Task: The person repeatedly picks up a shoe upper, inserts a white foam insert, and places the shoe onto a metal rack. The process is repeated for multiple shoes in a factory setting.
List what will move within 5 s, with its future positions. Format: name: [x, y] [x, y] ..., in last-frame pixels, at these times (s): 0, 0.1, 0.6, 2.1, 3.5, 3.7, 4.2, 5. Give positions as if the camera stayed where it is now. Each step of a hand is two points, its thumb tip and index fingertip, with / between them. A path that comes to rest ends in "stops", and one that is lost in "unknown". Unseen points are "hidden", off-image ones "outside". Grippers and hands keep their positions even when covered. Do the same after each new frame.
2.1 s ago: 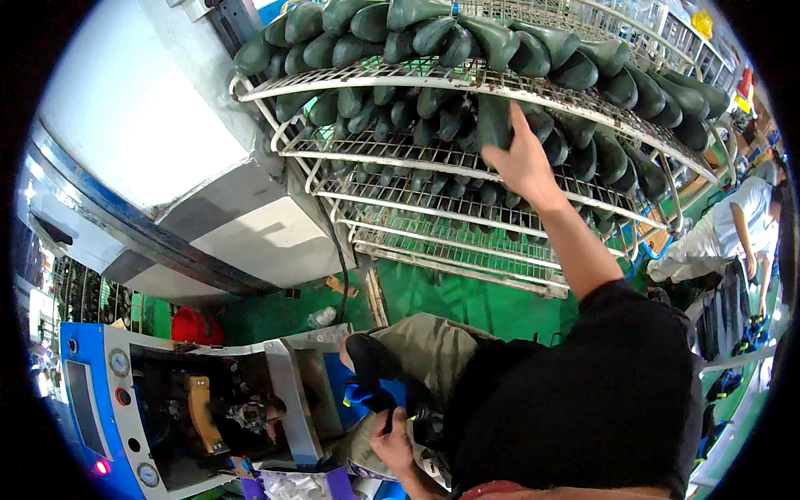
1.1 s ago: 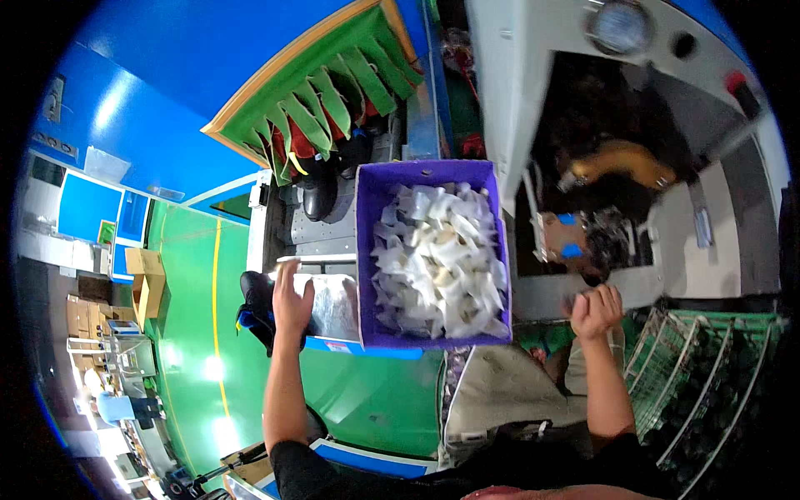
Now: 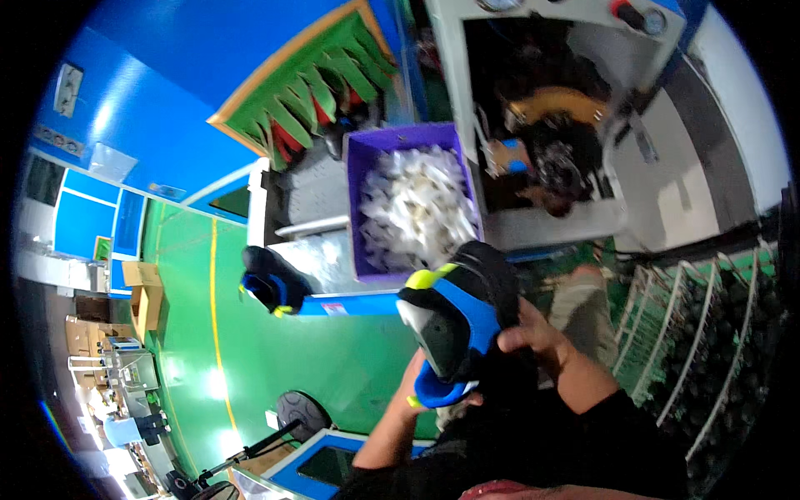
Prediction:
black and blue shoe with yellow tabs: [469, 319] [494, 325] [576, 353] [594, 152] [593, 357] [607, 349] [502, 329] [275, 316]
green plastic shoe last: [428, 322] [454, 324] [538, 342] hidden [691, 382] [684, 498] hidden hidden
left hand: [476, 396]/[450, 331] [495, 400]/[481, 341] [516, 418]/[510, 423] [453, 249]/[439, 235] [544, 371]/[539, 354] [562, 365]/[563, 345] [429, 316]/[425, 288] [300, 335]/[281, 328]
right hand: [493, 350]/[473, 285] [516, 342]/[496, 308] [584, 356]/[570, 329] [581, 144]/[592, 81] [650, 427]/[683, 409] [663, 486]/outside unknown

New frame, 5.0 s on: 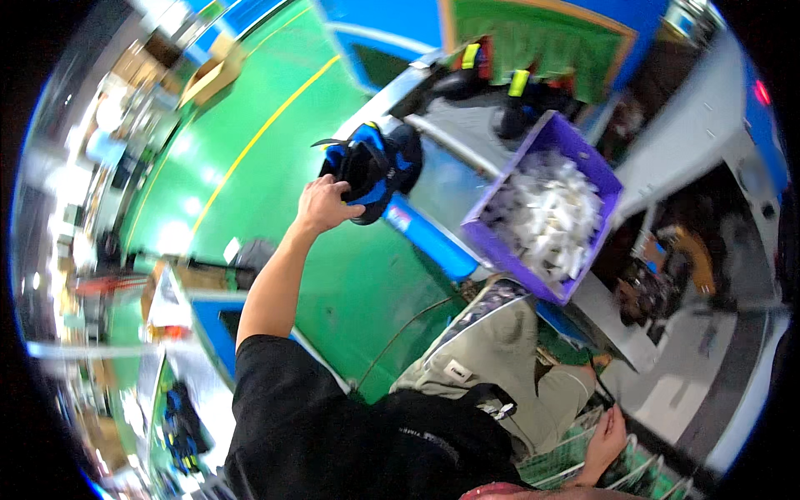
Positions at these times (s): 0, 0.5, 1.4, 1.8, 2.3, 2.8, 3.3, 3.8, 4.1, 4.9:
black and blue shoe with yellow tabs: [395, 152] [188, 376] hidden hidden hidden hidden hidden hidden hidden hidden
black and blue shoe with yellow tabs: [361, 175] [209, 362] hidden hidden hidden hidden hidden hidden hidden hidden
black and blue shoe with yellow tabs: [518, 110] [518, 110] [518, 110] [500, 109] [419, 257] [584, 402] [599, 421] [558, 413] [600, 409] [684, 313]
green plastic shoe last: hidden hidden hidden hidden hidden hidden hidden [510, 366] [573, 369] hidden
left hand: [359, 209]/[347, 188] [216, 398]/[202, 397] [498, 116]/[486, 101] [498, 119]/[486, 94] [406, 242]/[406, 225] [525, 331]/[513, 287] [558, 368]/[564, 354] [508, 425]/[508, 421] [519, 383]/[512, 379] [542, 354]/[536, 354]
right hand: [609, 415]/[618, 404] [597, 354]/[603, 339] [625, 333]/[618, 341] [621, 333]/[613, 342] [598, 314]/[607, 317] [545, 380]/[607, 347] [548, 410]/[599, 404] [555, 410]/[563, 378] [610, 411]/[609, 378] [687, 283]/[713, 262]

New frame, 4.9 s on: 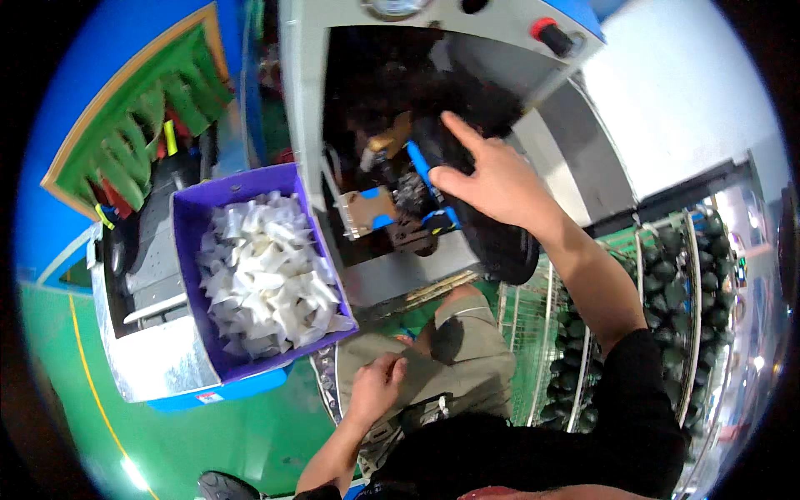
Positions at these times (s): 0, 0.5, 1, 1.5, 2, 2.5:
black and blue shoe with yellow tabs: [475, 200] [473, 192] [499, 355] [450, 386] [489, 381] [495, 382]
green plastic shoe last: hidden hidden [464, 229] [451, 218] [633, 444] [634, 451]
left hand: [404, 362]/[401, 362] [423, 358]/[416, 355] [414, 356]/[458, 333] [438, 416]/[433, 399] [458, 415]/[462, 403] [465, 415]/[461, 409]
right hand: [446, 177]/[456, 119] [457, 178]/[475, 108] [499, 403]/[505, 363] [468, 283]/[476, 208] [605, 468]/[633, 459] [642, 446]/[648, 450]

